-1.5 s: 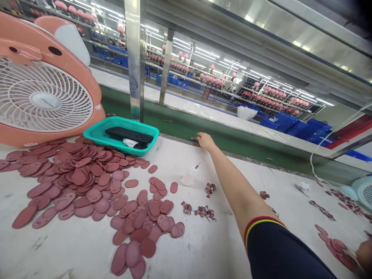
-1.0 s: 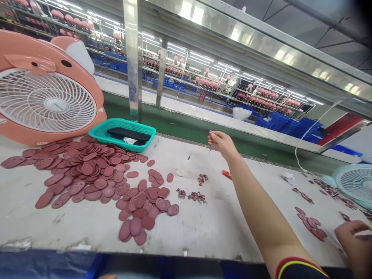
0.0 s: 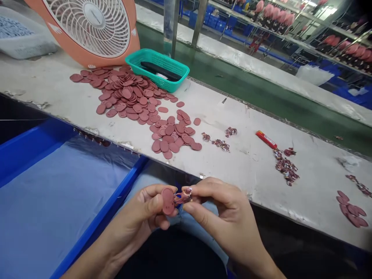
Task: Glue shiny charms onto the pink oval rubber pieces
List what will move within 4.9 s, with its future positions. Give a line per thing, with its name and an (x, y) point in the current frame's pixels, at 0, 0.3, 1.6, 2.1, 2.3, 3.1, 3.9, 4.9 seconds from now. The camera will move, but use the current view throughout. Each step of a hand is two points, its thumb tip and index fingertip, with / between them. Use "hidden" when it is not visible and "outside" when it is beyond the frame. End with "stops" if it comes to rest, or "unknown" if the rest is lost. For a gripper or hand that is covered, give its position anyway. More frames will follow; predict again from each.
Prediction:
shiny charm: (184, 195) (177, 197) (173, 200) (171, 202) (172, 211) (171, 207) (162, 190) (99, 150)
pink oval rubber piece: (168, 201) (167, 201) (167, 199) (166, 199) (167, 202) (165, 202) (160, 183) (97, 150)
left hand: (166, 195)/(174, 196) (166, 193)/(172, 200) (167, 192)/(173, 197) (167, 194)/(173, 200) (166, 199)/(171, 196) (162, 195)/(172, 201) (140, 183)/(160, 176) (105, 148)/(102, 149)
right hand: (182, 208)/(182, 198) (177, 207)/(174, 201) (177, 205)/(169, 203) (179, 206)/(169, 203) (179, 212)/(171, 209) (171, 222)/(169, 185) (168, 193)/(163, 188) (150, 190)/(142, 189)

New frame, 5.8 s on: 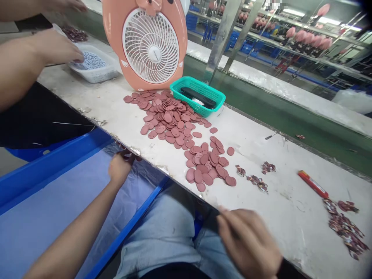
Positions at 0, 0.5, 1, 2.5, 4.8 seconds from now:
translucent glue bottle: (257, 145) (249, 144) (265, 171) (254, 166) outside
pink oval rubber piece: hidden hidden hidden (200, 169) (214, 237)
left hand: (133, 152)/(129, 150) (182, 187)/(189, 181) (188, 190)/(190, 192) (203, 161)/(198, 168) (218, 247)/(215, 225)
right hand: (226, 215)/(223, 212) (244, 146)/(248, 142) (260, 172)/(259, 166) (233, 166)/(237, 162) outside/(280, 264)

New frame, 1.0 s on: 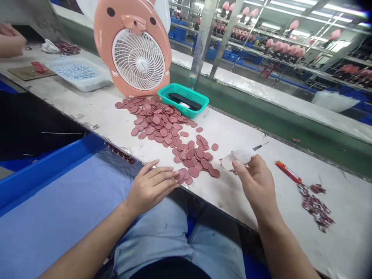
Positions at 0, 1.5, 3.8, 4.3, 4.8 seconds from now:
translucent glue bottle: (237, 159) (231, 156) (259, 249) hidden hidden
pink oval rubber piece: hidden (182, 160) (191, 213) stops
left hand: (176, 183)/(177, 184) (183, 152)/(181, 161) (193, 218)/(194, 205) (191, 219)/(192, 204) (194, 219)/(192, 204)
right hand: (234, 160)/(235, 156) (209, 156)/(215, 154) (258, 271)/(241, 225) unknown

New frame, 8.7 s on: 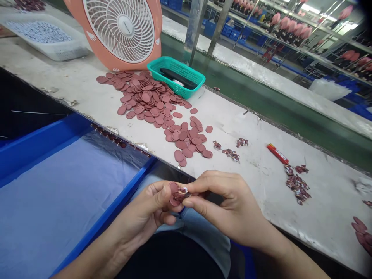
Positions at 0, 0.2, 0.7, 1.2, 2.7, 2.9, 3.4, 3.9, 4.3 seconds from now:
pink oval rubber piece: (174, 194) (174, 194) (175, 211) (171, 209) (174, 200) (173, 199) (176, 193) (167, 173) (118, 153)
shiny charm: (182, 193) (182, 195) (179, 229) (170, 225) (178, 205) (178, 204) (178, 197) (153, 182) (121, 153)
left hand: (174, 186)/(181, 195) (175, 185)/(180, 195) (178, 220)/(182, 209) (173, 211)/(180, 205) (177, 195)/(181, 201) (177, 194)/(182, 201) (165, 184)/(185, 188) (168, 182)/(162, 186) (123, 152)/(120, 155)
right hand: (183, 202)/(181, 197) (183, 203)/(180, 198) (190, 229)/(174, 223) unknown

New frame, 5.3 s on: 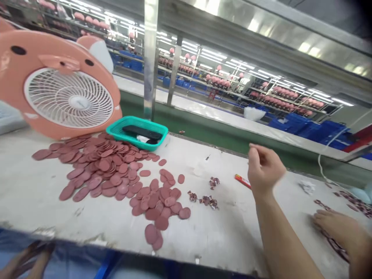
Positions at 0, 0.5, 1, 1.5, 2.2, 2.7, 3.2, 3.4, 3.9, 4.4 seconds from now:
translucent glue bottle: (201, 167) (201, 167) (201, 167) (201, 167) (208, 273) outside outside outside outside outside
shiny charm: (182, 133) (189, 134) (213, 171) hidden hidden hidden hidden hidden hidden hidden
pink oval rubber piece: hidden hidden (150, 233) (155, 244) outside outside outside outside outside outside
right hand: (254, 151)/(248, 148) (187, 132)/(189, 130) (208, 169)/(210, 167) (205, 184)/(209, 174) outside/(190, 274) outside/(206, 258) outside outside outside outside

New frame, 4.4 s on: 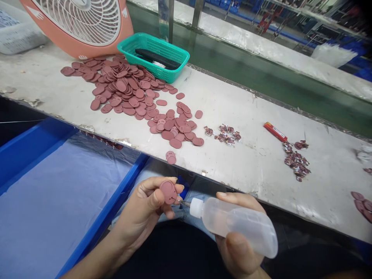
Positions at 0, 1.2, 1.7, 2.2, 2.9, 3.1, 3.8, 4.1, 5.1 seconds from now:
translucent glue bottle: (234, 223) (267, 174) (263, 134) (267, 131) stops
pink oval rubber piece: (168, 192) (159, 186) (157, 184) (155, 182) (171, 197) (171, 198) (171, 196) (171, 196) (165, 196)
shiny charm: hidden hidden hidden (237, 136) (181, 194) (179, 198) (173, 204) (171, 204) (168, 202)
left hand: (167, 191)/(174, 182) (163, 182)/(162, 174) unknown
right hand: (228, 238)/(225, 197) (302, 179)/(250, 161) (257, 136)/(274, 129) (236, 133)/(238, 136) (180, 200)/(179, 194) (179, 206)/(178, 200) (177, 209)/(174, 207) (174, 209)/(172, 207) (173, 207)/(165, 198)

